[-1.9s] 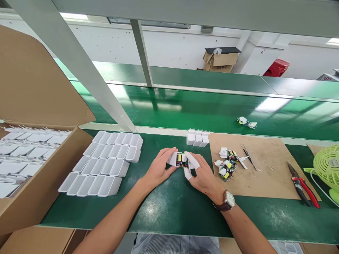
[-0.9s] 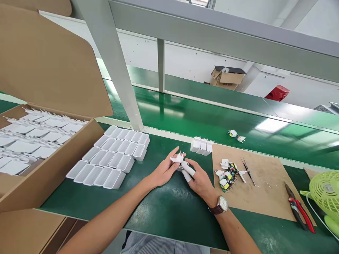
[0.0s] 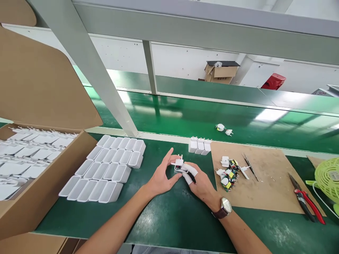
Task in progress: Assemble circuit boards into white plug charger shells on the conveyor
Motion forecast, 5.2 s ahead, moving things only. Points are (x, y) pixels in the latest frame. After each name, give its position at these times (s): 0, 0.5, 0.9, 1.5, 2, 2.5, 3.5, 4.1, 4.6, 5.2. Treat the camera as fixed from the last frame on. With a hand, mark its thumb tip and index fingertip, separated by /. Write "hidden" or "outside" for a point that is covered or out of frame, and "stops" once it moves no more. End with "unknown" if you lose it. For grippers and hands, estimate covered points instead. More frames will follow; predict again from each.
white charger shell: (180, 169) (180, 168) (180, 168) (181, 168) (182, 172) (184, 170) (183, 171) (187, 141) (187, 145) (187, 145)
circuit board with white plug cap: (179, 164) (178, 163) (178, 163) (187, 156) (181, 161) (181, 162) (183, 165) hidden hidden hidden
circuit board with white plug cap: (221, 128) (221, 128) (221, 128) (221, 128) (221, 128) (221, 128) (221, 128) (221, 128) (185, 122) outside
left hand: (181, 174)/(173, 149) (180, 172)/(176, 153) (181, 173)/(174, 151) (186, 182)/(176, 153) (188, 185)/(179, 158) (179, 174)/(177, 153) (184, 181)/(182, 174) (191, 147)/(185, 143) (173, 117)/(169, 118) (190, 188)/(193, 168)
right hand: (187, 173)/(181, 164) (186, 173)/(180, 166) (188, 174)/(180, 166) (188, 169)/(184, 164) (185, 169)/(179, 169) (184, 177)/(190, 161) (180, 181)/(185, 154) (185, 177)/(183, 159) (187, 176)/(183, 159) (196, 168)/(194, 155)

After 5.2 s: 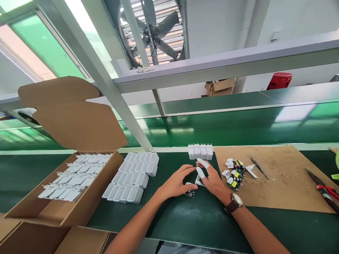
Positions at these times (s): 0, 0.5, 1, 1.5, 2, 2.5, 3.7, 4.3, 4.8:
white charger shell: (151, 169) (154, 171) (185, 171) (182, 170) (183, 170) (184, 171) (185, 171) (186, 172) (186, 173)
circuit board with white plug cap: (192, 190) (186, 192) (191, 164) (181, 163) (183, 163) (184, 162) (186, 161) (187, 162) (179, 169)
left hand: (195, 186)/(196, 169) (155, 176)/(155, 178) (188, 180)/(184, 164) (184, 177)/(182, 159) (185, 176)/(182, 158) (186, 177)/(182, 159) (187, 177)/(183, 159) (189, 179)/(184, 160) (186, 178)/(188, 163)
right hand: (200, 170)/(196, 159) (199, 196)/(185, 185) (202, 172)/(200, 159) (198, 176)/(191, 163) (199, 176)/(191, 162) (199, 176)/(191, 162) (199, 175)/(192, 161) (197, 177)/(191, 163) (197, 175)/(189, 169)

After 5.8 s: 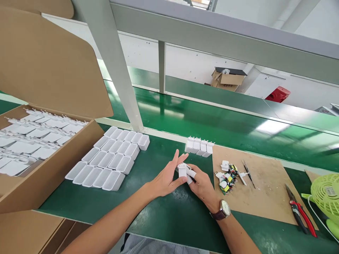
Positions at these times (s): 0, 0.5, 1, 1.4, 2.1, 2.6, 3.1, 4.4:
white charger shell: (186, 174) (190, 171) (193, 172) (191, 171) (191, 168) (194, 172) (190, 170) (189, 173)
circuit board with white plug cap: (182, 169) (181, 165) (181, 168) (181, 168) (179, 165) (183, 168) (192, 158) (183, 165)
left hand: (186, 180)/(176, 150) (182, 172)/(176, 149) (187, 186)/(174, 148) (185, 178)/(176, 149) (180, 170)/(176, 149) (187, 184)/(176, 149) (187, 182)/(177, 152) (181, 178)/(183, 154)
right hand: (187, 177)/(181, 169) (188, 177)/(182, 167) (190, 178)/(182, 168) (189, 176)/(182, 167) (187, 175)/(183, 166) (189, 175)/(183, 167) (190, 169)/(188, 164) (182, 177)/(192, 159)

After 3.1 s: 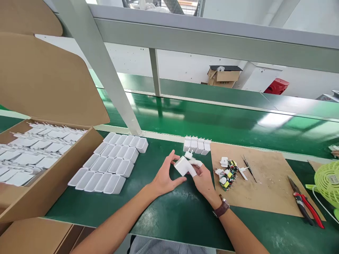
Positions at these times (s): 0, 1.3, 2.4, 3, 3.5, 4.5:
white charger shell: (182, 167) (181, 170) (182, 169) (181, 143) stops
circuit board with white plug cap: (189, 155) (180, 164) (182, 163) hidden hidden hidden
white charger shell: (142, 145) (142, 145) (142, 145) (142, 145) (137, 148) (175, 158)
circuit board with white plug cap: (233, 165) (233, 165) (233, 165) (233, 165) (233, 165) (239, 159)
left hand: (186, 180)/(173, 151) (179, 176)/(179, 152) (184, 176)/(184, 172) (179, 150)/(183, 143) (133, 156)/(136, 148) (178, 167)/(175, 167)
right hand: (188, 167)/(185, 162) (180, 175)/(189, 157) (179, 176)/(185, 155) (183, 176)/(184, 159) (181, 180)/(181, 164) (239, 159)/(236, 160)

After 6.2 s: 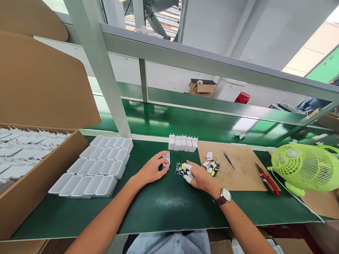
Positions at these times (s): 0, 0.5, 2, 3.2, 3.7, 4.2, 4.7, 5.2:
white charger shell: (166, 159) (167, 158) (169, 165) stops
circuit board with white plug cap: (181, 169) (182, 169) (177, 167) (177, 166) (177, 167) (174, 165) (170, 161) (171, 163)
left hand: (168, 166)/(168, 167) (168, 165)/(168, 167) (169, 171)/(170, 152) (170, 172)/(172, 152) (172, 171)/(173, 152) (170, 170)/(174, 159) (171, 170)/(165, 148) (175, 173)/(162, 147)
right hand: (188, 176)/(182, 165) (188, 175)/(185, 162) (185, 171)/(182, 158) (186, 171)/(184, 156) (185, 172)/(183, 157) (185, 169)/(180, 160) (174, 172)/(167, 165) (176, 171)/(169, 166)

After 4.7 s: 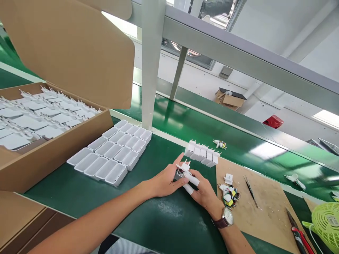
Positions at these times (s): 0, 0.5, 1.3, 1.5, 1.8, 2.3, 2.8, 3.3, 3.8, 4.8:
white charger shell: (184, 175) (185, 175) (184, 176) (184, 175) (185, 175) (189, 175) (187, 174) (187, 180) stops
circuit board with white plug cap: (184, 168) (185, 169) (180, 173) (179, 173) (179, 173) (189, 164) (195, 163) (188, 174) (191, 176) (191, 172)
left hand: (186, 180)/(185, 153) (190, 185)/(182, 150) (186, 180)/(185, 153) (186, 179)/(184, 154) (185, 178)/(185, 155) (191, 188)/(190, 160) (191, 193)/(189, 160) (190, 182)/(185, 182) (191, 189)/(192, 183) (194, 185)/(195, 184)
right hand: (187, 183)/(182, 173) (189, 183)/(183, 174) (189, 183)/(185, 172) (189, 184)/(184, 173) (189, 183)/(186, 172) (196, 175)/(190, 174) (194, 177)/(192, 174) (183, 189)/(191, 165) stops

